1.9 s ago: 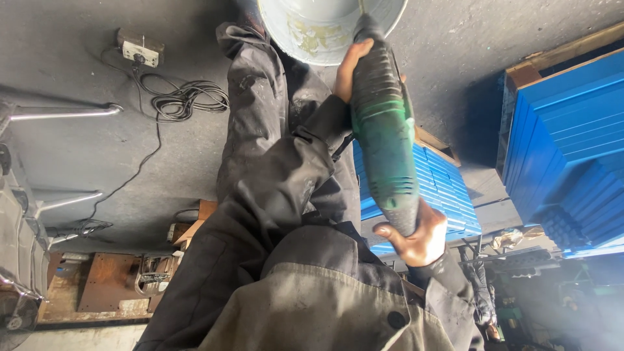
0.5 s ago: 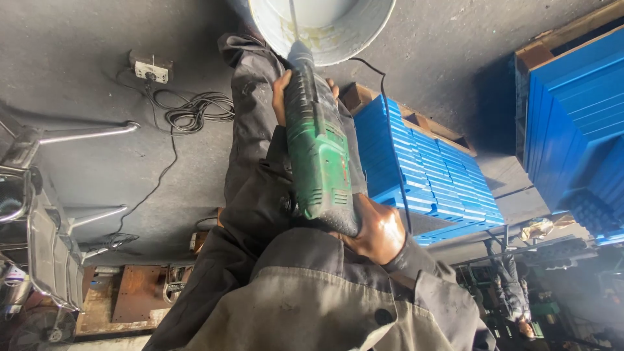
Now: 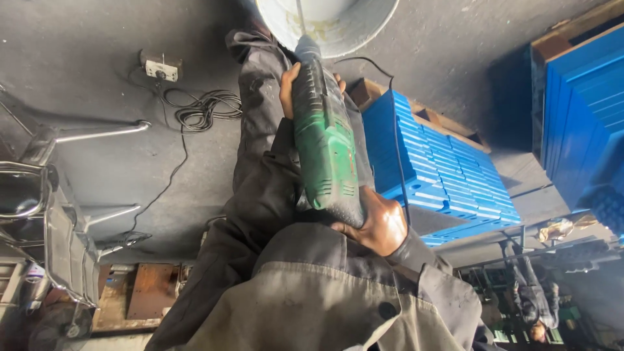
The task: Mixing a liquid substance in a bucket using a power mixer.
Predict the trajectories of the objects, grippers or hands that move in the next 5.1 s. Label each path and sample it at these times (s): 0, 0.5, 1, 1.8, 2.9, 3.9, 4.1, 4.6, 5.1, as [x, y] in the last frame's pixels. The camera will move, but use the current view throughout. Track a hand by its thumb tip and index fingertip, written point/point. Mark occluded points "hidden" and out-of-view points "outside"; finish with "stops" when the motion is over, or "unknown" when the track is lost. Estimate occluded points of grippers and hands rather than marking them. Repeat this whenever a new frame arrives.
green and black power mixer: [324, 137] [339, 154] [365, 187] [378, 191] [383, 197] stops
left hand: [295, 63]/[331, 75] [315, 82]/[342, 98] [341, 118]/[356, 130] [364, 117]/[376, 125] [376, 123]/[385, 131] [381, 125]/[389, 134] [380, 127]/[388, 139] [381, 130]/[388, 141] [377, 125]/[391, 122]
right hand: [331, 227]/[358, 199] [350, 250]/[367, 213] [371, 284]/[382, 262] [368, 284]/[379, 261] [367, 287]/[379, 267] [365, 278]/[375, 264] [366, 284]/[375, 266] [367, 282]/[376, 268] [367, 288]/[377, 269]

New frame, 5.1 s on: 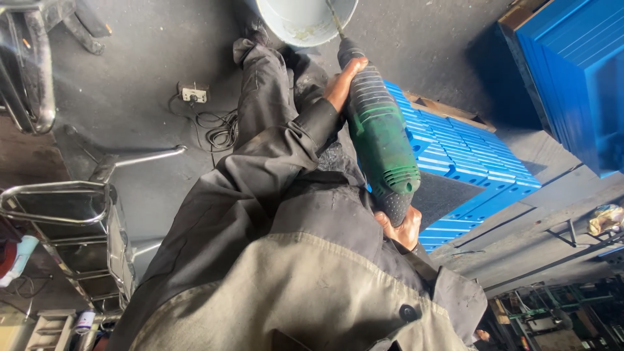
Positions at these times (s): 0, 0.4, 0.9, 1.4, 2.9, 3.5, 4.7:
left hand: [354, 59]/[369, 60] [352, 61]/[368, 66] [354, 61]/[367, 68] [356, 66]/[368, 73] [362, 68]/[377, 85] [353, 70]/[364, 78] [349, 72]/[359, 77]
right hand: [375, 213]/[384, 201] [373, 212]/[385, 200] [374, 213]/[383, 201] [377, 214]/[382, 205] [371, 212]/[375, 197] [372, 211]/[373, 196] [365, 216]/[369, 202]

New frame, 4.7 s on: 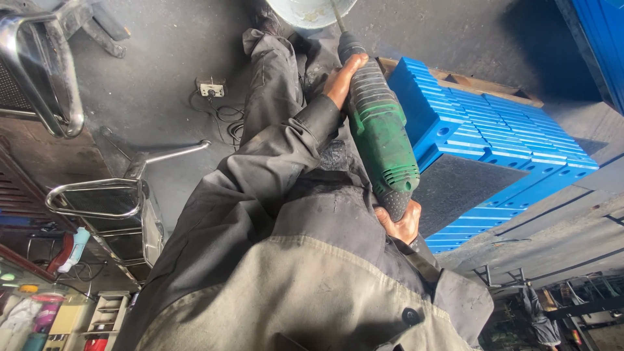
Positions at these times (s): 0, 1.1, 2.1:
green and black power mixer: [377, 121] [387, 151] [395, 175]
left hand: [356, 56]/[369, 60] [366, 61]/[375, 81] [383, 101]/[380, 108]
right hand: [374, 210]/[380, 195] [401, 233]/[398, 228] [407, 239]/[404, 235]

